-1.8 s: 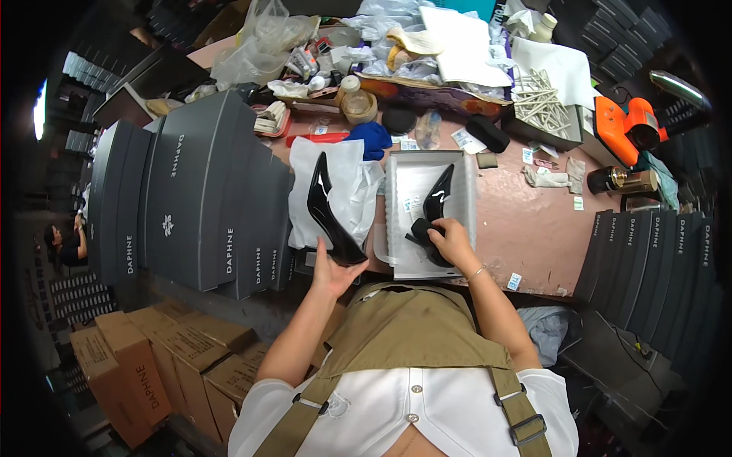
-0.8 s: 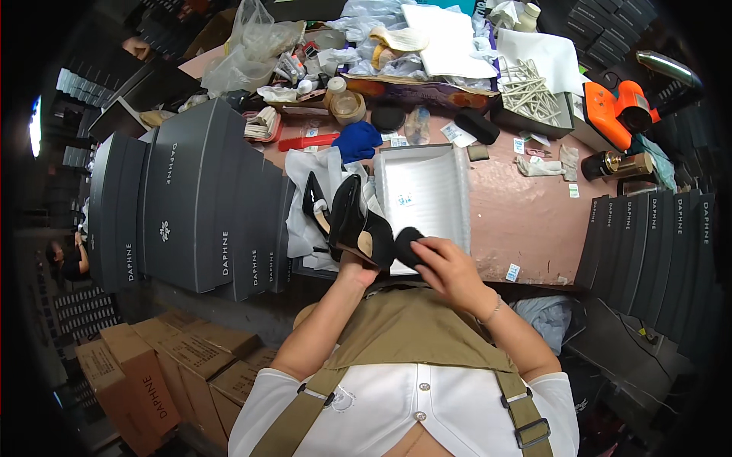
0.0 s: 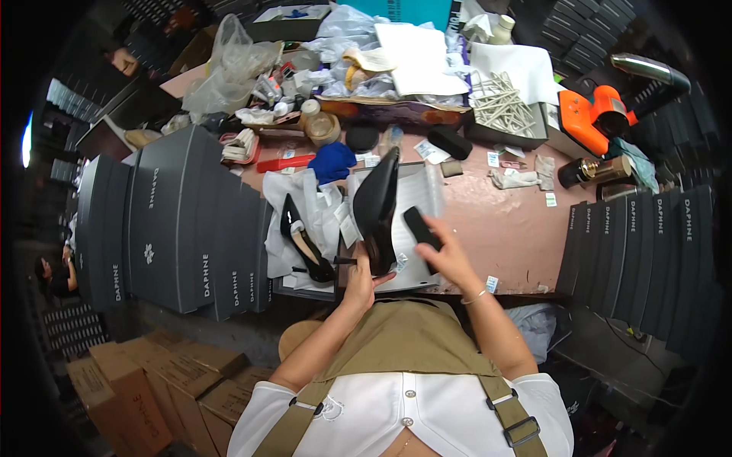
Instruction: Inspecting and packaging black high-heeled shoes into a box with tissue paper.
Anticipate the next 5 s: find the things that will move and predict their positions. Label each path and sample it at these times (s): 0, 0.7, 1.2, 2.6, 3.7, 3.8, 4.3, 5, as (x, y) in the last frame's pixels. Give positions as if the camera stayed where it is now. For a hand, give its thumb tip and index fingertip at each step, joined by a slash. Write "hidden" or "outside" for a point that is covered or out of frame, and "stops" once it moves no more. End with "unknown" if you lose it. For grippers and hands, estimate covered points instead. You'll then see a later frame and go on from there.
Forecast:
black patent high-heeled shoe: (303, 241) (303, 241) (303, 241) (303, 241) (278, 241) (292, 251) (322, 249) (362, 245)
black patent high-heeled shoe: (377, 211) (407, 234) (391, 253) (365, 221) (379, 216) stops
black polishing sponge: (421, 232) (432, 267) (419, 288) (425, 263) (396, 266) (401, 262) (363, 296) (476, 218)
left hand: (361, 243)/(373, 238) (416, 301)/(394, 245) (381, 248)/(401, 243) (358, 229)/(379, 211) (294, 245)/(295, 229) (305, 245)/(313, 237) (337, 241)/(349, 233) (370, 231)/(384, 230)
right hand: (417, 243)/(423, 218) (433, 234)/(409, 235) (412, 261)/(401, 263) (428, 275)/(427, 250) (404, 266)/(396, 253) (409, 263)/(401, 247) (384, 307)/(369, 296) (478, 215)/(484, 202)

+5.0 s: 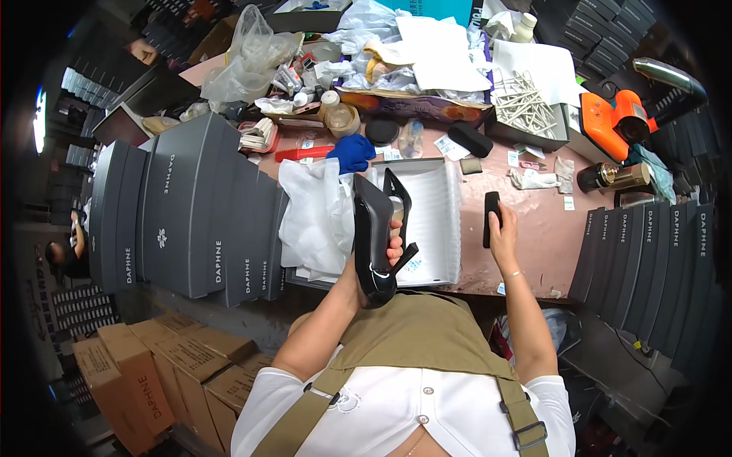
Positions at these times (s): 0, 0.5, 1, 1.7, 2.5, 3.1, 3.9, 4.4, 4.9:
black patent high-heeled shoe: (372, 240) (405, 245) (481, 240) (479, 236) (453, 235) (445, 236) (444, 207) stops
black patent high-heeled shoe: (398, 206) (398, 206) (396, 216) (408, 225) (405, 234) (405, 235) (407, 268) (412, 298) (388, 305)
black polishing sponge: (491, 217) (489, 209) (489, 209) (489, 209) (489, 209) (489, 209) (489, 209) (492, 218) (407, 237)
left hand: (382, 226)/(396, 226) (404, 242)/(406, 237) (417, 263)/(407, 240) (403, 277)/(385, 233) (394, 280)/(379, 241) (397, 275)/(381, 245) (414, 259)/(410, 217) (419, 286)/(424, 250) (399, 282)/(397, 253)
right hand: (492, 214)/(499, 201) (455, 250)/(451, 226) (484, 254)/(473, 244) (490, 254)/(479, 232) (464, 254)/(458, 232) (459, 251)/(454, 239) (427, 258)/(420, 255) (495, 222)/(497, 202) (414, 252)/(418, 251)

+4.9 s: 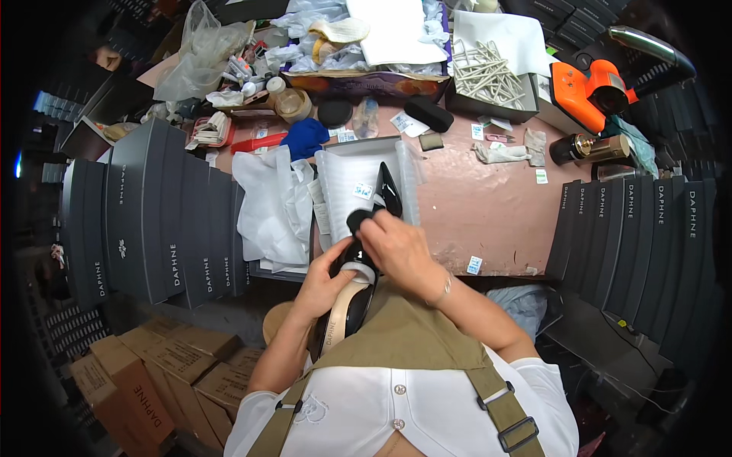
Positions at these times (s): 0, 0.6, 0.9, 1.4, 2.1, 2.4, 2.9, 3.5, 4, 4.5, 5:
black patent high-heeled shoe: (388, 192) (388, 192) (380, 214) (385, 227) (368, 276) (361, 276) (355, 262) (369, 259) (357, 242) (374, 244) (388, 228)
black patent high-heeled shoe: (347, 295) (313, 268) (263, 211) stops
black polishing sponge: (360, 222) (423, 228) (432, 227) (407, 200) (380, 225) (361, 228) (424, 196) (344, 150) (405, 178) (370, 204) (443, 172)
left hand: (356, 269)/(353, 238) (310, 248)/(308, 211) (365, 246)/(357, 224) (386, 289)/(379, 271) (375, 250)/(369, 205) (366, 252)/(354, 217) (355, 245)/(343, 206) (362, 242)/(355, 207) (349, 237)/(376, 229) (384, 257)/(369, 216) (391, 251)/(380, 217)
right hand: (367, 238)/(371, 237) (422, 221)/(428, 219) (433, 220)/(436, 216) (402, 192)/(394, 185) (386, 245)/(383, 228) (369, 246)/(367, 240) (429, 189)/(428, 178) (345, 159)/(352, 152) (406, 164)/(405, 160) (372, 218)/(373, 210) (446, 170)/(448, 161)

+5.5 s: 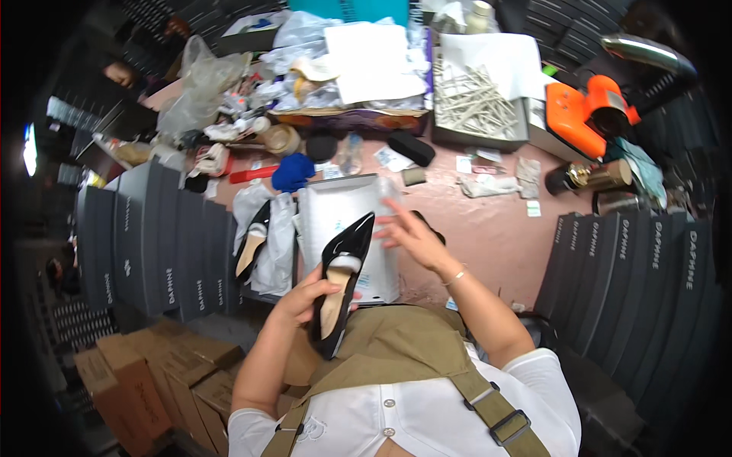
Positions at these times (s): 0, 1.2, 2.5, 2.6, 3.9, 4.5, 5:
black patent high-heeled shoe: (340, 282) (345, 334) (322, 361) (322, 360) (328, 351) (322, 368) (319, 369)
small white wiping cloth: (488, 185) (496, 184) (356, 327) (362, 331) (365, 296) (369, 313) (365, 305)
left hand: (336, 289)/(349, 267) (359, 324)/(374, 285) (356, 340)/(374, 309) (356, 341)/(374, 308) (348, 346)/(361, 308) (354, 350)/(366, 317) (354, 348)/(367, 312)
right hand: (388, 225)/(381, 206) (468, 186)/(469, 181) (382, 337)/(369, 325) (388, 340)/(375, 329) (389, 332)/(369, 323) (383, 349)/(369, 338) (382, 347)/(367, 336)

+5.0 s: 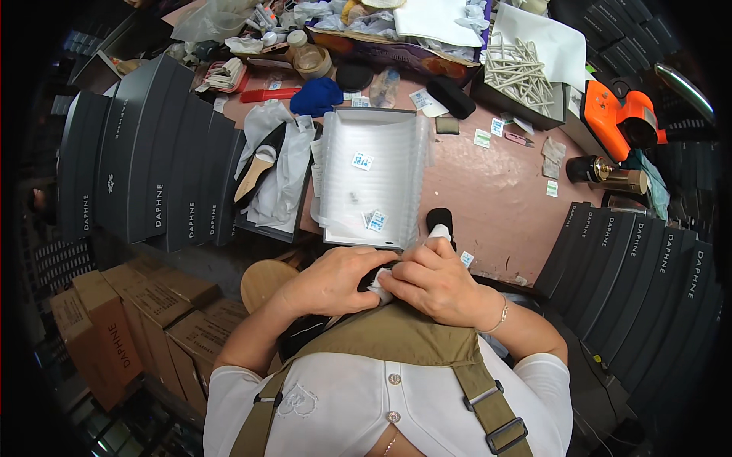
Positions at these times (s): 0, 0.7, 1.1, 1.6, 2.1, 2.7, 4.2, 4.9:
black patent high-heeled shoe: (332, 316) (356, 285) (322, 200) (354, 228) (348, 236) (353, 255) (368, 175) (412, 184)
black polishing sponge: (440, 222) (440, 222) (440, 222) (440, 222) (429, 229) (322, 218) (474, 188) (474, 188)
small white wiping cloth: (435, 236) (447, 237) (461, 148) (465, 158) (457, 164) stops
white tissue shoe bag: (282, 175) (282, 175) (282, 175) (282, 175) (282, 175) (282, 175) (282, 175) (257, 157)
left hand: (376, 294)/(394, 254) (362, 282)/(378, 240) (323, 174)/(311, 134) (349, 209)/(330, 173) (347, 219)/(316, 171) (344, 229)/(322, 188) (263, 175)/(252, 157) (254, 127)/(264, 127)
right hand: (412, 295)/(398, 281) (461, 222)/(453, 208) (460, 146)/(460, 142) (461, 162)/(471, 147) (433, 218)/(433, 202) (378, 223)/(353, 205) (376, 244)/(382, 200) (433, 230)/(416, 201)

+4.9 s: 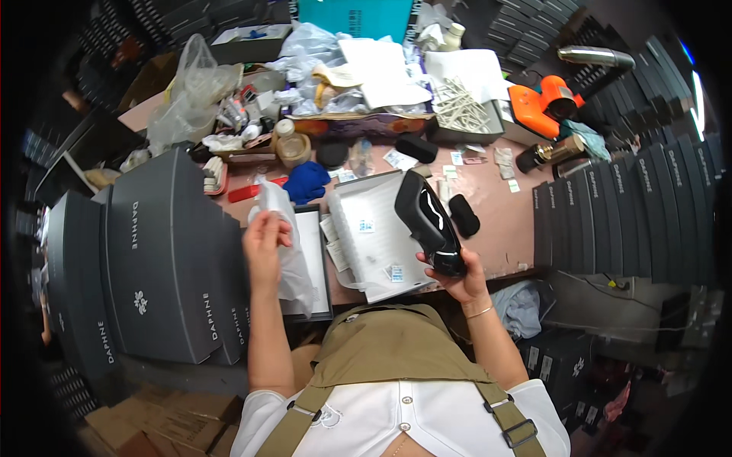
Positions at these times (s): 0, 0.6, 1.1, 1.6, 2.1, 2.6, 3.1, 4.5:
black patent high-heeled shoe: (430, 224) (472, 242) (437, 295) (454, 257) (463, 243) hidden hidden hidden
black patent high-heeled shoe: (281, 256) (284, 266) (284, 266) (284, 266) (284, 266) (279, 252) (352, 255) (443, 268)
white tissue shoe bag: (286, 246) (385, 234) (380, 236) (436, 205) (469, 249) (481, 225) stops
white tissue shoe bag: hidden (295, 238) (295, 238) (295, 238) (295, 238) (295, 238) (295, 238) (370, 211)
left hand: (280, 216)/(287, 215) (375, 241)/(370, 220) (359, 287)/(352, 268) (438, 283)/(449, 273) (480, 329)/(495, 318) (283, 269)/(263, 256) (345, 281)/(342, 256) (430, 267)/(399, 248)
right hand: (461, 250)/(436, 236) (526, 267)/(483, 260) (448, 296)/(438, 291) (458, 267)/(448, 254) (468, 278)/(474, 261) (436, 268)/(429, 256) (391, 299)/(363, 273) (447, 318)/(433, 298)

